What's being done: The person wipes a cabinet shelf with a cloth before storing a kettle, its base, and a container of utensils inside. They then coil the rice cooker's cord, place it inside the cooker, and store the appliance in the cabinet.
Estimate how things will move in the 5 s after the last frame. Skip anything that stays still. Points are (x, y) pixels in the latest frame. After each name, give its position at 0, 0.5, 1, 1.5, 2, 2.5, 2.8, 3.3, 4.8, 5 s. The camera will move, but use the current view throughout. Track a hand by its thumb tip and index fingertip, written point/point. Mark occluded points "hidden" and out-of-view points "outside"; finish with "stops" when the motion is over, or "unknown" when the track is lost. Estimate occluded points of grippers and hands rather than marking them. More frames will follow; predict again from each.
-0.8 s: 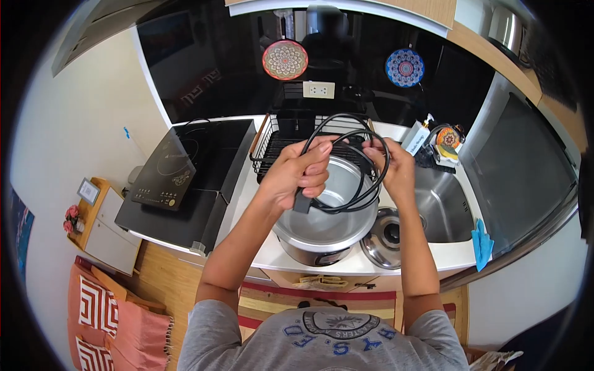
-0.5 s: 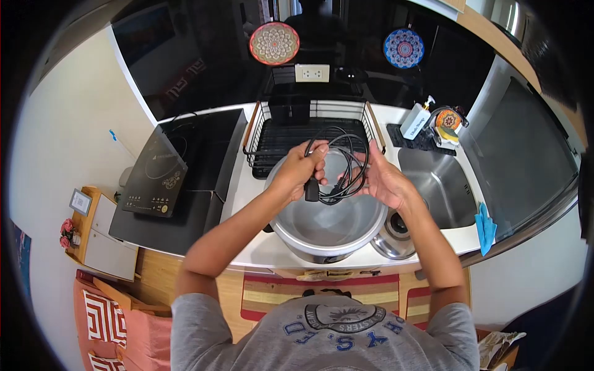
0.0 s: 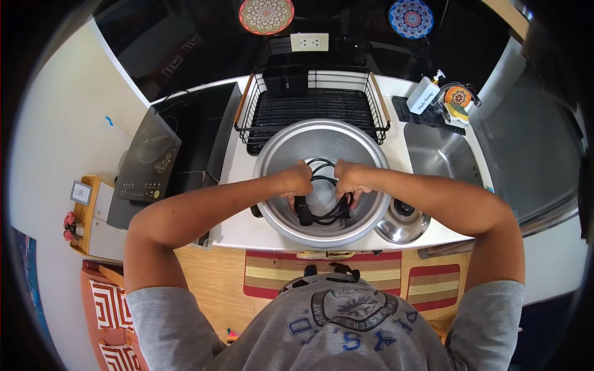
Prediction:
coiled black power cord: (322, 195) (322, 195) (322, 183) hidden hidden hidden hidden hidden hidden hidden
steel lid with black knob: (403, 214) (403, 214) (438, 193) (314, 172) (322, 180) (322, 176) (334, 173) hidden hidden hidden
silver rice cooker: (322, 187) (322, 187) (322, 187) (322, 187) (322, 187) (320, 191) (326, 192) (542, 157) hidden hidden
left hand: (309, 186)/(296, 171) (312, 187)/(291, 174) (296, 140)/(282, 131) (250, 173)/(251, 146) (272, 185)/(265, 160) (291, 238)/(239, 176) (298, 234)/(259, 169) unknown
right hand: (333, 199)/(339, 176) (398, 161)/(401, 157) (447, 189)/(444, 174) (314, 163)/(305, 146) (316, 175)/(309, 156) (389, 208)/(401, 153) (375, 231)/(403, 159) unknown

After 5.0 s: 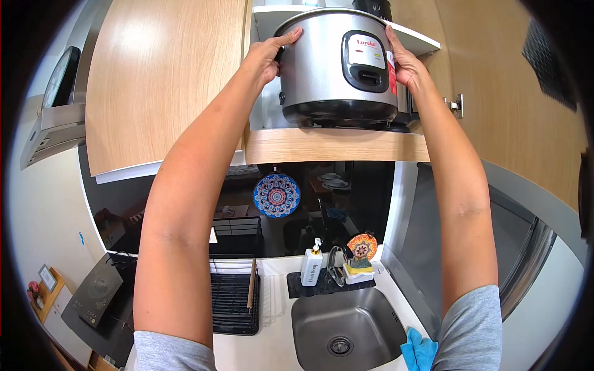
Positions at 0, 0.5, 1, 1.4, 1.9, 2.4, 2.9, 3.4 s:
silver rice cooker: (336, 70) (326, 79) (322, 78) (316, 80) stops
left hand: (306, 33)/(290, 46) (291, 45)/(268, 58) (329, 113)/(289, 80) (322, 112)/(281, 83) (319, 114)/(277, 82) (318, 122)/(299, 75) (235, 171)/(246, 138) (208, 162)/(218, 158)
right hand: (387, 26)/(374, 38) (363, 38)/(364, 49) (350, 87)/(354, 98) (337, 90)/(349, 96) (356, 84)/(365, 95) (412, 109)/(413, 112) (416, 103)/(424, 110) (357, 151)/(364, 133)

